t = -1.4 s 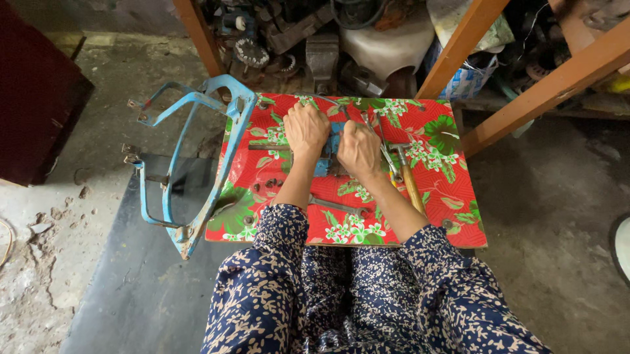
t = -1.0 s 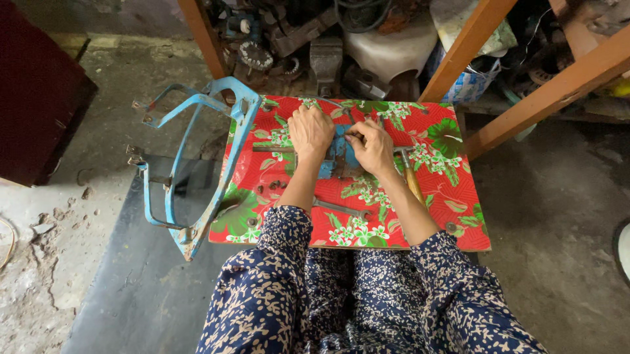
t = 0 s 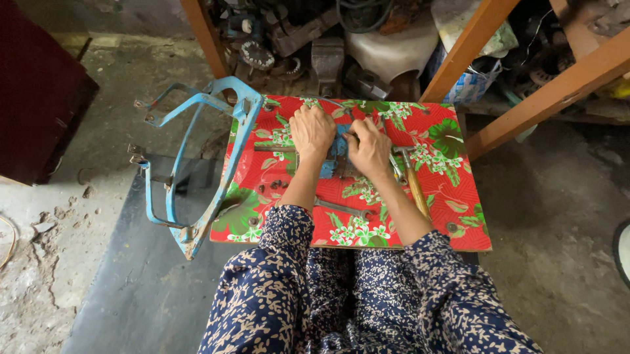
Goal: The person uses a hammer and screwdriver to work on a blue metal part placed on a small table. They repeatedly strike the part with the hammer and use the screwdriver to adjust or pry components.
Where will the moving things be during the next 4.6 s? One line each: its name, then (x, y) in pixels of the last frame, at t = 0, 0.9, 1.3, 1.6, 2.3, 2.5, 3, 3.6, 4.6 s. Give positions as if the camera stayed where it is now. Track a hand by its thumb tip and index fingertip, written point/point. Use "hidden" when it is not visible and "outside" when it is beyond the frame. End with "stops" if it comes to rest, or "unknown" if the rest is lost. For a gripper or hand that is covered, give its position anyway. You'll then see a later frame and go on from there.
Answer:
dark open-end wrench: (343, 208) (343, 208) (343, 208) (343, 208) (343, 208) (343, 208) (343, 208) (334, 204) (377, 154)
right hand: (346, 135)/(352, 134) (356, 137)/(353, 131) (352, 137)/(353, 135) (353, 136)/(355, 135) (353, 132)/(362, 130) (346, 136)/(354, 131) (359, 155)/(367, 158) (339, 210)/(337, 201) (368, 157)/(369, 146)

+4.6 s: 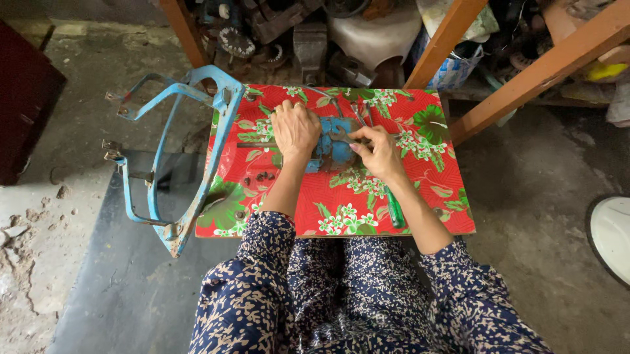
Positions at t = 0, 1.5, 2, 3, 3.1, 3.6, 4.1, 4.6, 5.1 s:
dark open-end wrench: (362, 142) (370, 129) (396, 162) (348, 184) stops
long silver ring spanner: (358, 113) (358, 113) (358, 113) (358, 113) (394, 131) (401, 93) (376, 84) (380, 99) (384, 90)
right hand: (353, 145)/(355, 134) (381, 124)/(382, 125) (407, 147)/(401, 154) (381, 146)/(381, 141) (384, 144)/(385, 142) (372, 106)/(371, 105) (362, 102)/(360, 103) (373, 104)/(370, 109) (369, 102)/(366, 102)

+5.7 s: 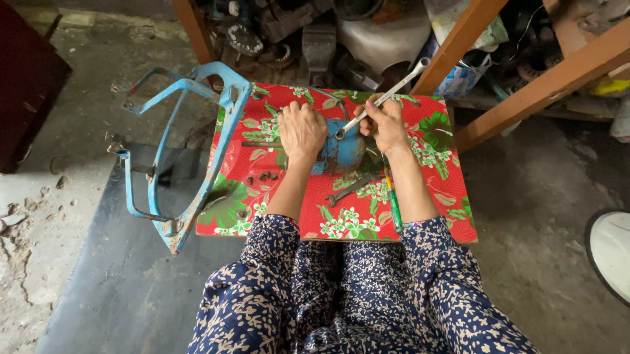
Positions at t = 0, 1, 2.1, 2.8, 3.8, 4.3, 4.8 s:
long silver ring spanner: (383, 98) (391, 145) (364, 193) stops
green and yellow screwdriver: (389, 183) (389, 183) (401, 182) (428, 187) (392, 44) (412, 35) (420, 34)
left hand: (313, 111)/(306, 114) (314, 113)/(306, 115) (314, 113)/(303, 116) (329, 119)/(344, 83) (369, 106)/(373, 105) (368, 102)/(371, 107) (369, 108)/(371, 110)
right hand: (368, 102)/(369, 102) (382, 133)/(379, 138) (374, 188)/(389, 178) (397, 193)/(387, 179) (365, 125)/(375, 107) (342, 132)/(342, 121) (346, 127)/(346, 120)

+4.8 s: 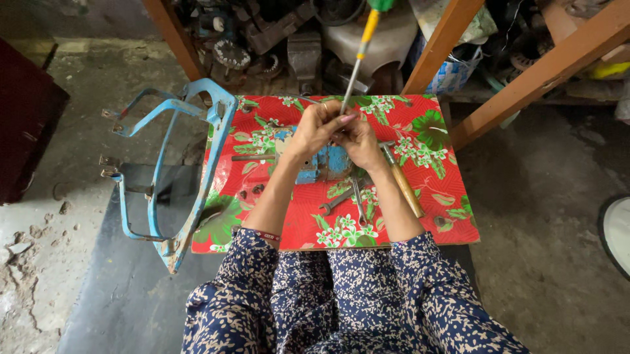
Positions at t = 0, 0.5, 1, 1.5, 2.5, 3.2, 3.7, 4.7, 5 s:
green and yellow screwdriver: (362, 49) (361, 53) (351, 61) (336, 61) (361, 60) (369, 55) (355, 61) (362, 52) (373, 53)
left hand: (351, 115)/(353, 117) (349, 117)/(351, 118) (344, 120)/(348, 117) (339, 127)/(343, 123) (342, 131)/(346, 127) (344, 135)/(349, 128) (340, 138)/(343, 131) (341, 135)/(339, 132) (340, 132)/(340, 131)
right hand: (332, 135)/(331, 128) (332, 135)/(332, 128) (334, 136)/(332, 127) (329, 143)/(326, 135) (376, 45)/(352, 81) (379, 47)/(354, 74) (356, 63)/(338, 80) (363, 50)/(345, 42) (383, 47)/(362, 51)

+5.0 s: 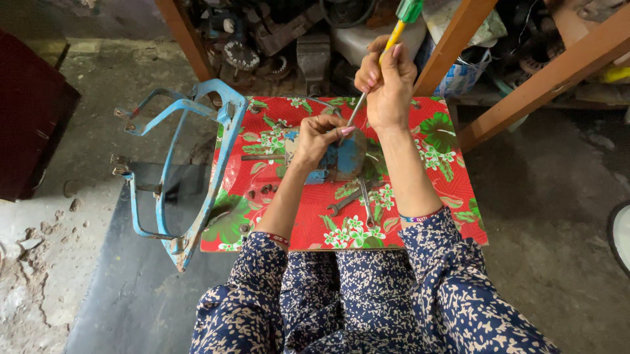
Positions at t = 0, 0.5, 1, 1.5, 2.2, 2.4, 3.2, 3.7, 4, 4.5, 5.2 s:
green and yellow screwdriver: (386, 52) (380, 46) (384, 47) (383, 58) (383, 58) (378, 56) (385, 61) (369, 55) (389, 61) (397, 66) (391, 64)
left hand: (350, 131)/(350, 130) (346, 125)/(348, 121) (347, 126)/(348, 121) (349, 131)/(349, 129) (356, 129)/(358, 124) (366, 126)/(361, 120) (368, 127)/(350, 125) (364, 121)/(346, 125) (368, 128)/(351, 126) (371, 136)/(362, 134) (367, 135)/(353, 129)
right hand: (397, 46)/(376, 49) (387, 41)/(369, 48) (392, 43)/(373, 49) (417, 27)/(374, 48) (405, 35)/(378, 71) (401, 35)/(376, 72) (407, 44)/(381, 79) (388, 30)/(371, 73) (413, 38)/(385, 77) (423, 47)/(390, 78) (408, 55)/(381, 77)

